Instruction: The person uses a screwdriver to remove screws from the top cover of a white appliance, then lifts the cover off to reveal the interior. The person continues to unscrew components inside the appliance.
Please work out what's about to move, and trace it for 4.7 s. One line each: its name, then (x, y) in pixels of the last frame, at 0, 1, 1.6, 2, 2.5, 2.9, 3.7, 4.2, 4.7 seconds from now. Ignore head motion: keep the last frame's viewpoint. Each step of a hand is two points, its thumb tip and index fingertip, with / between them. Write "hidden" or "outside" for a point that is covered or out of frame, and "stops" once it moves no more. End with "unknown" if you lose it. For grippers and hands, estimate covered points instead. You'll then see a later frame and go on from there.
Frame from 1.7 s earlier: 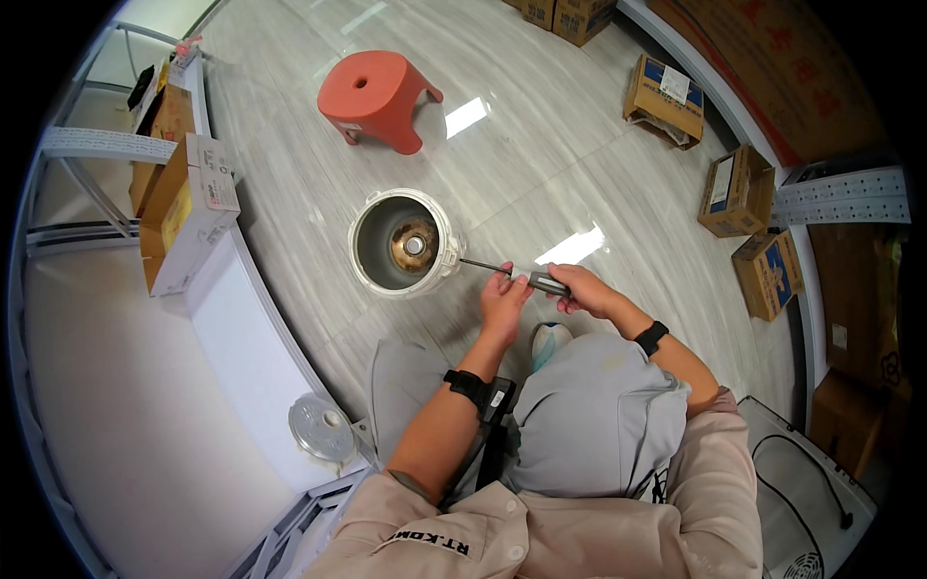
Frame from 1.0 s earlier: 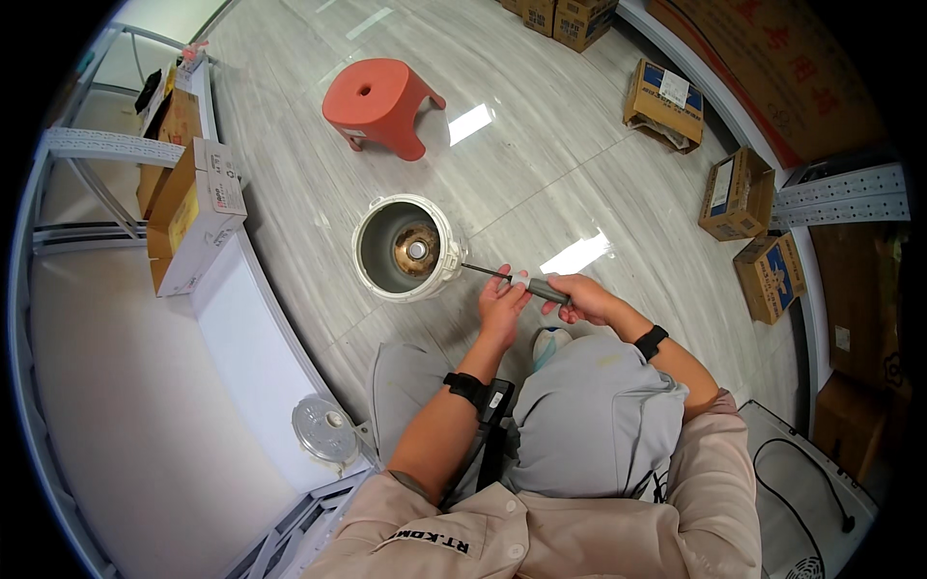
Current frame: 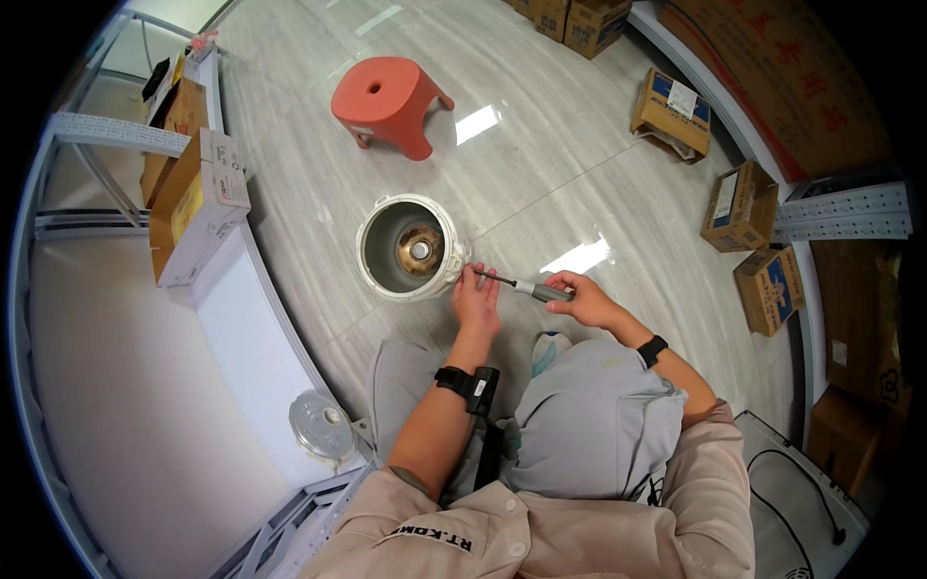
gray-handled screwdriver: (527, 287) (555, 267) (540, 266) (534, 258) (507, 220) (517, 245) (531, 260) (540, 228) (506, 236)
left hand: (465, 267)/(470, 264) (487, 283)/(497, 281) (476, 282)/(484, 280) (455, 280)/(466, 279) (465, 287)/(472, 280) (490, 309)/(488, 300) (510, 299)/(510, 299) (519, 276)/(527, 276) (510, 274)/(513, 269)
right hand: (548, 307)/(546, 288) (582, 288)/(577, 270) (567, 284)/(563, 270) (554, 286)/(550, 270) (507, 256)/(499, 252) (517, 273)/(510, 274) (539, 292)/(536, 290) (537, 265)/(535, 262) (512, 275)/(506, 258)

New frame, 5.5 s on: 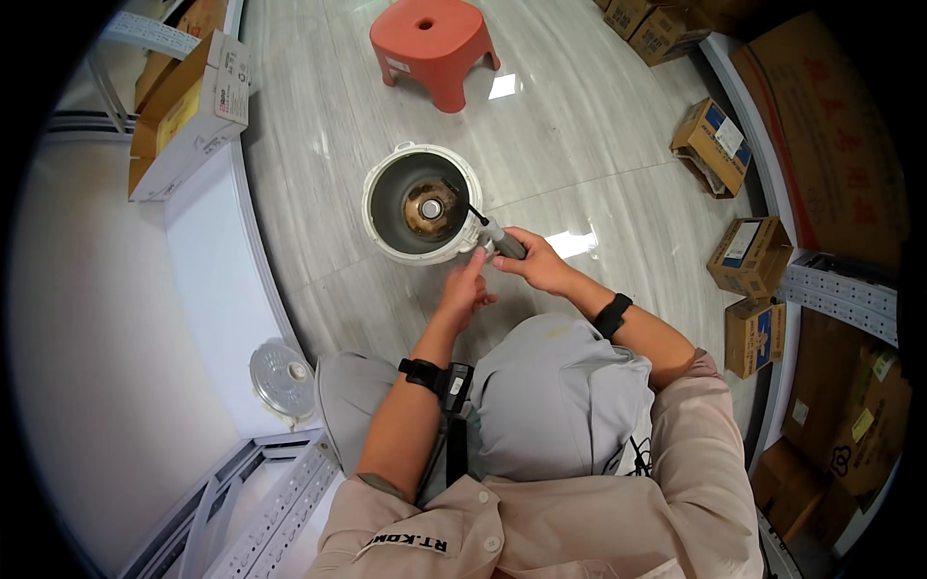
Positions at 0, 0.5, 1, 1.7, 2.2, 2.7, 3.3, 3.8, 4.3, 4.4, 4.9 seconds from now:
gray-handled screwdriver: (488, 226) (490, 206) (493, 199) (492, 198) (490, 199) (490, 198) (490, 197) (499, 202) (536, 220) (551, 238) (597, 291)
small white plastic cover: (487, 250) (486, 244) (478, 241) (475, 239) (474, 238) (473, 240) (473, 239) (478, 230) stops
left hand: (478, 249)/(487, 270) (474, 245)/(490, 261) (478, 251)/(480, 270) (478, 257)/(454, 237) (476, 256)/(453, 237) (472, 256)/(455, 241) (470, 252)/(454, 238) (474, 255)/(456, 235) (491, 246)/(501, 233) (513, 249)/(518, 231) (553, 249)/(549, 232)
right hand: (493, 261)/(489, 241) (489, 244)/(488, 233) (482, 242)/(490, 231) (479, 242)/(487, 231) (476, 243)/(486, 233) (475, 243)/(484, 232) (474, 239)/(484, 230) (490, 237)/(492, 233) (540, 259)/(540, 246) (560, 276)/(557, 256) (603, 327)/(604, 304)

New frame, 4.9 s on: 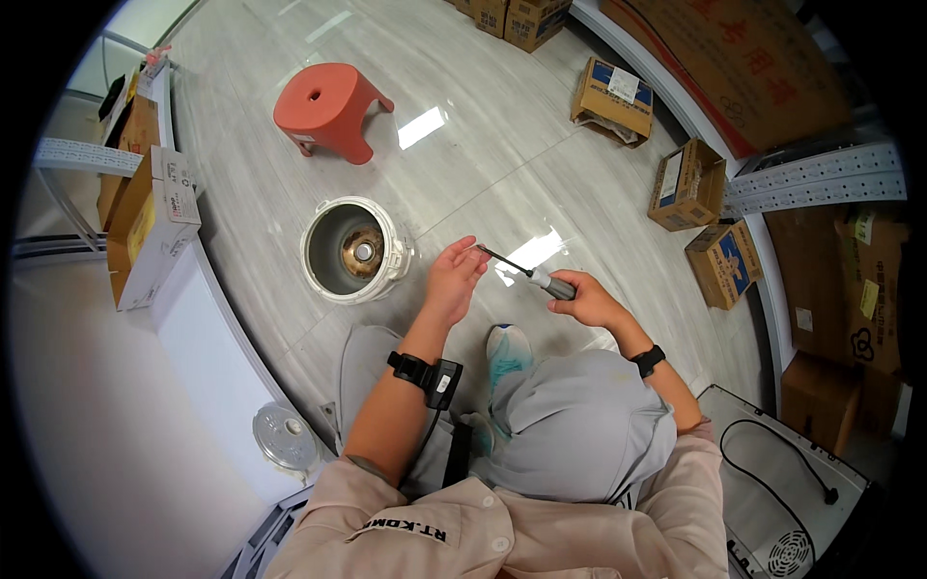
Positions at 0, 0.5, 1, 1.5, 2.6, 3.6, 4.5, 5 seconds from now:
gray-handled screwdriver: (533, 275) (529, 284) (522, 281) (484, 283) (466, 275) (469, 273) (465, 269) (464, 278)
left hand: (475, 252)/(471, 238) (466, 259)/(464, 248) (462, 262)/(458, 254) (423, 262)/(427, 260) (414, 261)/(419, 262) (426, 262)/(428, 261) (438, 264)/(441, 265) (437, 262)/(440, 273)
right hand: (549, 307)/(545, 286) (547, 312)/(540, 291) (545, 306)/(537, 278) (512, 300)/(503, 283) (495, 297)/(487, 269) (505, 269)/(505, 263) (507, 262)/(502, 258) (498, 279)/(497, 266)

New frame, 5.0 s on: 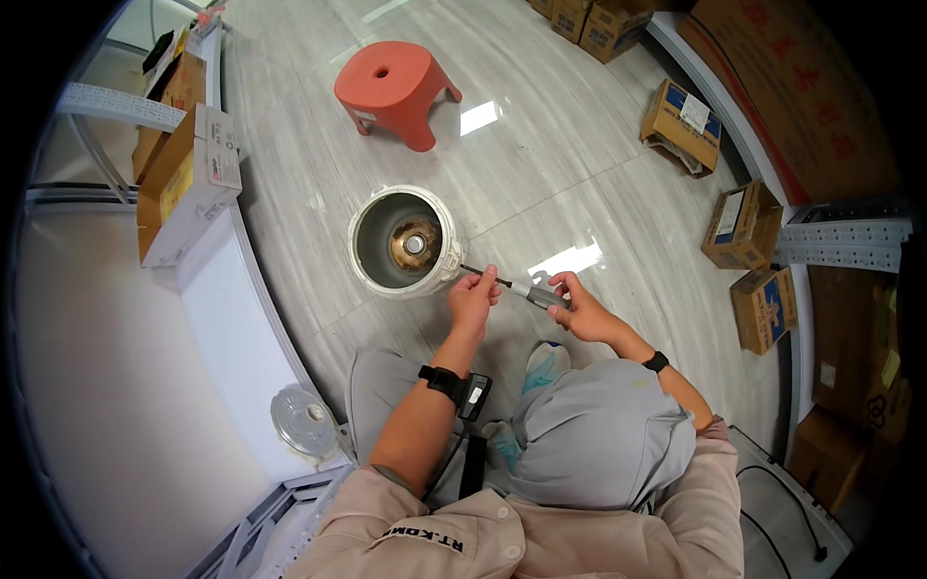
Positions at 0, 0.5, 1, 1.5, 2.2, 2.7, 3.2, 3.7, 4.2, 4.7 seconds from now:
gray-handled screwdriver: (517, 287) (521, 278) (518, 276) (515, 276) (515, 272) (518, 289) (545, 268) (428, 268) (477, 223) (461, 186)
white rice cooker body: (404, 242) (404, 242) (404, 242) (404, 242) (402, 235) (402, 253) (412, 275) (410, 289) stops
left hand: (492, 266)/(492, 277) (493, 267)/(499, 269) (491, 262)/(496, 272) (488, 263)/(490, 267) (443, 275)/(432, 258) (439, 291)/(435, 277) (433, 325)/(435, 313) (416, 342)/(420, 334) stops
right hand: (553, 294)/(552, 280) (559, 279)/(555, 275) (554, 278)/(553, 273) (545, 291)/(546, 276) (541, 282)/(535, 274) (546, 302)/(540, 295) (563, 295)/(568, 279) (473, 271)/(473, 248) (500, 246)/(507, 228) (469, 224)/(487, 213)

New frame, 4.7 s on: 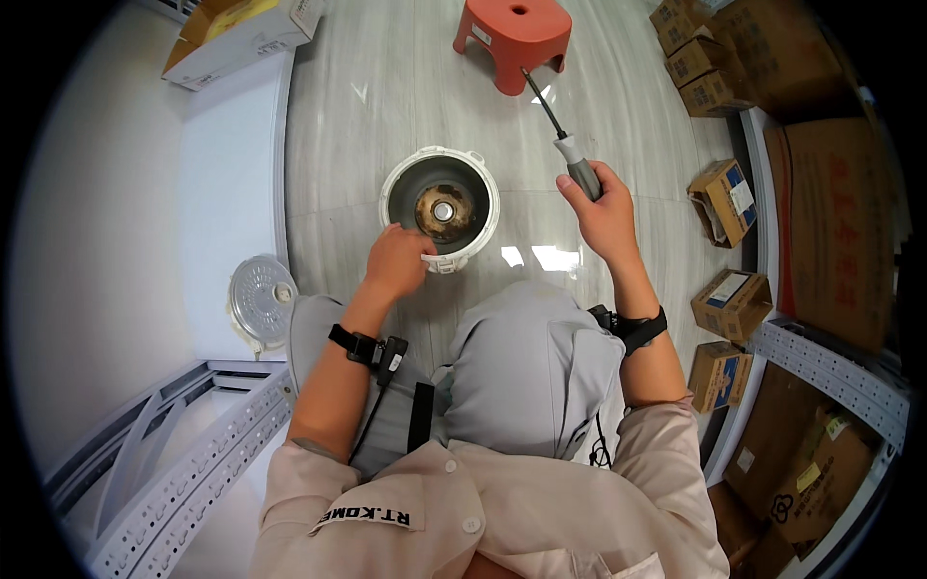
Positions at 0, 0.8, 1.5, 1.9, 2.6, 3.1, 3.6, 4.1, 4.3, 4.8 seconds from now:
gray-handled screwdriver: (565, 142) (562, 141) (564, 148) (511, 63) (394, 226) (389, 248) (392, 254) (391, 260) (390, 254) (410, 212)
round silver inner lid: (264, 300) (264, 300) (264, 300) (264, 300) (270, 295) (272, 294) (276, 293) (267, 290) (261, 285) (307, 239)
left hand: (422, 262)/(428, 258) (422, 263)/(428, 256) (424, 262)/(433, 254) (407, 226)/(407, 210) (285, 323)/(267, 330) (273, 329)/(258, 333) (271, 331)/(262, 330) (266, 328)/(257, 327) (257, 327)/(248, 325) (278, 286)/(268, 273)
right hand: (559, 177)/(570, 176) (553, 177)/(566, 179) (566, 188)/(566, 176) (536, 117)/(540, 91) (423, 257)/(420, 222) (419, 275)/(409, 240) (422, 280)/(412, 245) (423, 284)/(410, 250) (419, 283)/(411, 248) (411, 255)/(420, 230)

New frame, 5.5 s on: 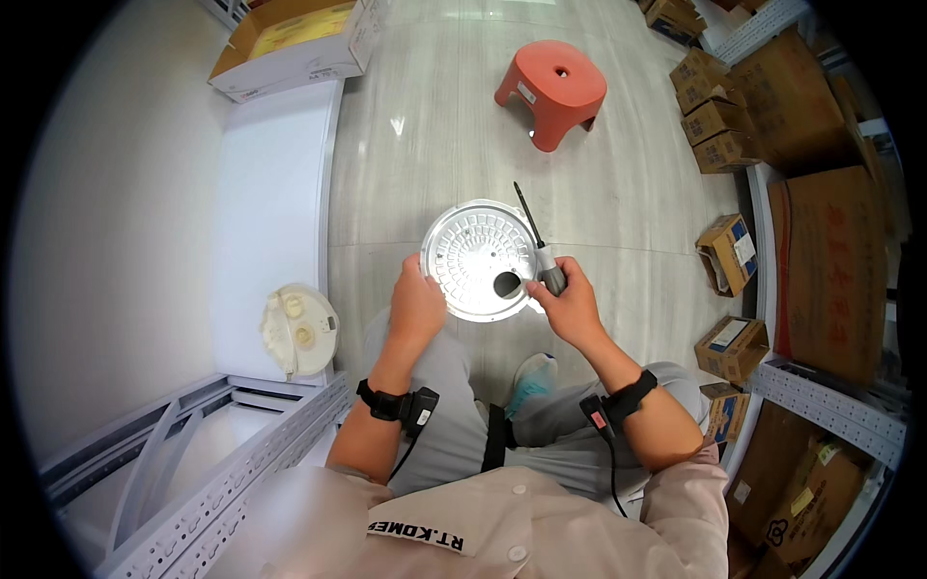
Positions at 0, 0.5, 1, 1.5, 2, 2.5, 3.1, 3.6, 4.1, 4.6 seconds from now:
gray-handled screwdriver: (543, 252) (535, 233) (524, 222) stops
left hand: (428, 275)/(418, 256) (452, 299)/(422, 271) (454, 295)/(426, 273) (450, 288)/(433, 272) (455, 290)/(434, 278) (447, 285)/(427, 257) stops
right hand: (529, 283)/(545, 271) (536, 268)/(545, 246) (529, 252)/(537, 233) (525, 251)/(533, 232) (522, 252)/(529, 233) (522, 252)/(528, 231) (522, 255)/(531, 230) stops

